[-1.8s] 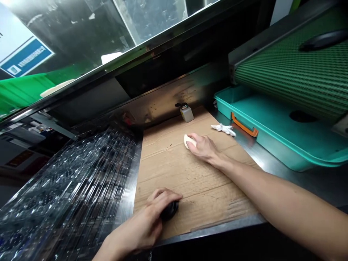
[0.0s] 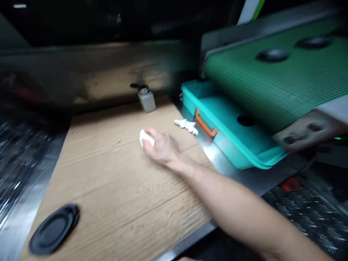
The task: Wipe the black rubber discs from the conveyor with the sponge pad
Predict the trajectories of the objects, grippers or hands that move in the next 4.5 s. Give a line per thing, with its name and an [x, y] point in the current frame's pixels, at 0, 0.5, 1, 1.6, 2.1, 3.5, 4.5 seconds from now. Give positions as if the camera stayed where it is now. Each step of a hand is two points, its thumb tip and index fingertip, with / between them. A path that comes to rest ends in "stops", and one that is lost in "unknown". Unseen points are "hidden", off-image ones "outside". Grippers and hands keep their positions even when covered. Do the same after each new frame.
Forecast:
round white sponge pad: [146, 138] hidden hidden [130, 148] [126, 156] [143, 151] [144, 136]
black rubber disc: [272, 55] [285, 45] [150, 115] [126, 154] [133, 151] stops

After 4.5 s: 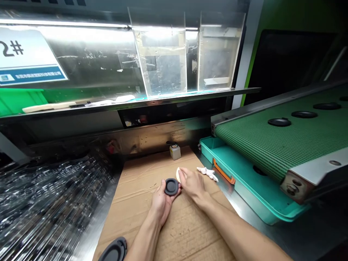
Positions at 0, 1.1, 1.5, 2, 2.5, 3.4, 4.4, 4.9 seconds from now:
round white sponge pad: [179, 175] [181, 189] [173, 188] [169, 189] [185, 176] [184, 174] [169, 191] [183, 175]
black rubber disc: [171, 187] [174, 187] [170, 191] [172, 188] [170, 189] [179, 188] [167, 188] [158, 182]
left hand: [167, 180]/[173, 180] [170, 180]/[175, 181] [170, 181]/[175, 180] [169, 181]/[175, 180] [164, 182]/[173, 180] [188, 198]/[165, 174] [164, 183]/[172, 180] [156, 174]/[157, 176]
right hand: [181, 174]/[179, 171] [179, 185]/[177, 185] [176, 182]/[173, 178] [174, 183]/[171, 174] [187, 172]/[185, 169] [186, 173]/[186, 171] [170, 192]/[169, 180] [182, 179]/[185, 167]

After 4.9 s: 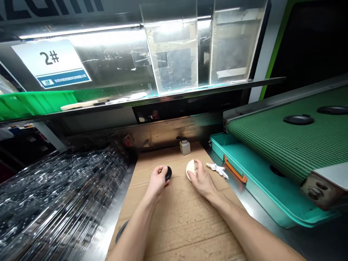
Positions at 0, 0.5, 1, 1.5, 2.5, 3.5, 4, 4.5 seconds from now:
round white sponge pad: [191, 169] [187, 171] hidden hidden [178, 173] [190, 166] [180, 182] [185, 184]
black rubber disc: [167, 173] [151, 170] stops
black rubber disc: [299, 120] [299, 120] [279, 121] [260, 123] [176, 179] [180, 177] [179, 176] [182, 176]
left hand: [166, 166]/[166, 168] [159, 158]/[149, 156] [282, 110]/[270, 102] [276, 116]/[262, 116] [173, 171]/[181, 169] [174, 172]/[180, 170] [177, 172]/[181, 170] [179, 172]/[184, 170]
right hand: [190, 172]/[194, 162] [190, 172]/[190, 164] [193, 170]/[193, 165] [197, 168]/[194, 165] [178, 180]/[180, 167] [189, 168]/[191, 159] [180, 179]/[179, 176] [183, 181]/[183, 180]

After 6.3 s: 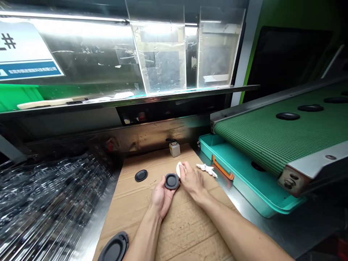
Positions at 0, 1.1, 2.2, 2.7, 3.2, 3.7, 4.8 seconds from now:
round white sponge pad: [179, 170] [183, 174] [186, 171] [186, 174] stops
black rubber disc: [172, 181] [172, 181] [179, 182] [178, 194] [173, 200] [113, 249] [124, 245]
stack of black rubber discs: [114, 249] [114, 249] [114, 249] [114, 249] [114, 249] [114, 249] [126, 251]
left hand: [166, 175]/[172, 172] [168, 174]/[174, 174] [187, 188]/[172, 167] [182, 186]/[178, 188] [177, 207]/[172, 191] [124, 246]/[104, 246] outside/[142, 231]
right hand: [181, 168]/[182, 169] [183, 171]/[182, 171] [187, 168]/[187, 168] stops

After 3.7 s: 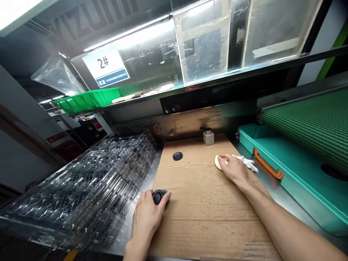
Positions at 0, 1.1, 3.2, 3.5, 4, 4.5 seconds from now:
round white sponge pad: [219, 162] [219, 161] hidden [219, 156] [204, 161] [200, 168]
black rubber disc: [159, 196] [166, 196] [162, 184] stops
black rubber disc: hidden hidden [245, 137] [210, 161] [198, 162] [201, 163]
stack of black rubber discs: [160, 200] [168, 199] [163, 185] stops
left hand: [167, 195]/[155, 191] [162, 207]/[179, 191] [250, 144]/[235, 133] [212, 167]/[205, 158] [193, 156]/[200, 155] [196, 158]/[205, 156]
right hand: [220, 157]/[220, 157] [221, 157]/[220, 157] [226, 154]/[223, 156] [221, 151]/[220, 152] [206, 161]/[206, 155] [202, 165]/[207, 156]

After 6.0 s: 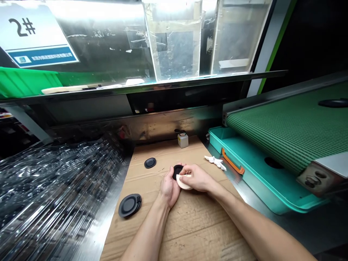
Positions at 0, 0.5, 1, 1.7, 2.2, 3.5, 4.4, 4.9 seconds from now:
round white sponge pad: [183, 182] [188, 174] [181, 175] [182, 163] [178, 165] [194, 161] [192, 162] [192, 164]
black rubber disc: [178, 173] [180, 172] [178, 172] [178, 170] [177, 170] [176, 171] [186, 173] [176, 177]
left hand: [175, 166]/[181, 164] [176, 166]/[182, 164] [175, 166]/[183, 165] [172, 166]/[179, 163] [173, 166]/[181, 163] [170, 166]/[177, 164] [194, 181]/[177, 156] [183, 176]/[178, 175]
right hand: [183, 177]/[181, 177] [185, 172]/[183, 171] [182, 169]/[180, 167] [182, 164]/[182, 160] [181, 164]/[181, 159] [195, 160]/[195, 155] [194, 161]/[194, 158] [194, 162]/[194, 158]

